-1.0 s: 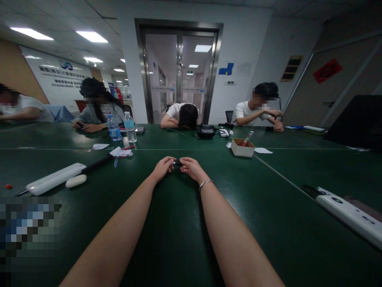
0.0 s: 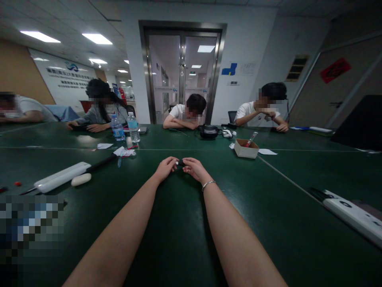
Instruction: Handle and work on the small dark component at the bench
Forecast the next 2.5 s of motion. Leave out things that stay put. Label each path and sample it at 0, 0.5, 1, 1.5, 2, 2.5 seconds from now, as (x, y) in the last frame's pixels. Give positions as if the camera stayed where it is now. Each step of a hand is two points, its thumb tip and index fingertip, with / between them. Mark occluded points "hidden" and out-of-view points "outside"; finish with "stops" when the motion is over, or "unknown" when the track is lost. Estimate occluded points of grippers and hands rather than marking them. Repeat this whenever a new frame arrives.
right hand: (183, 161)/(183, 160) (183, 161)/(183, 160) (183, 161)/(183, 160) (183, 161)/(183, 160) (183, 161)/(183, 159) (176, 171)/(180, 165)

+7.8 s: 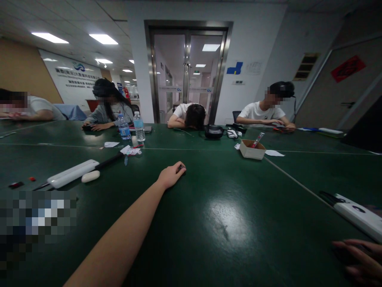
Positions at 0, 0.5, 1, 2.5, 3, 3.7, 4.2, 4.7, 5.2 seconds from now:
small black component: (180, 167) (180, 168) (181, 162) (187, 162) stops
left hand: (185, 169)/(184, 169) (186, 169)/(185, 169) (181, 158)/(181, 159) (186, 159)/(184, 164) (187, 163)/(185, 159) (185, 158)/(184, 161) stops

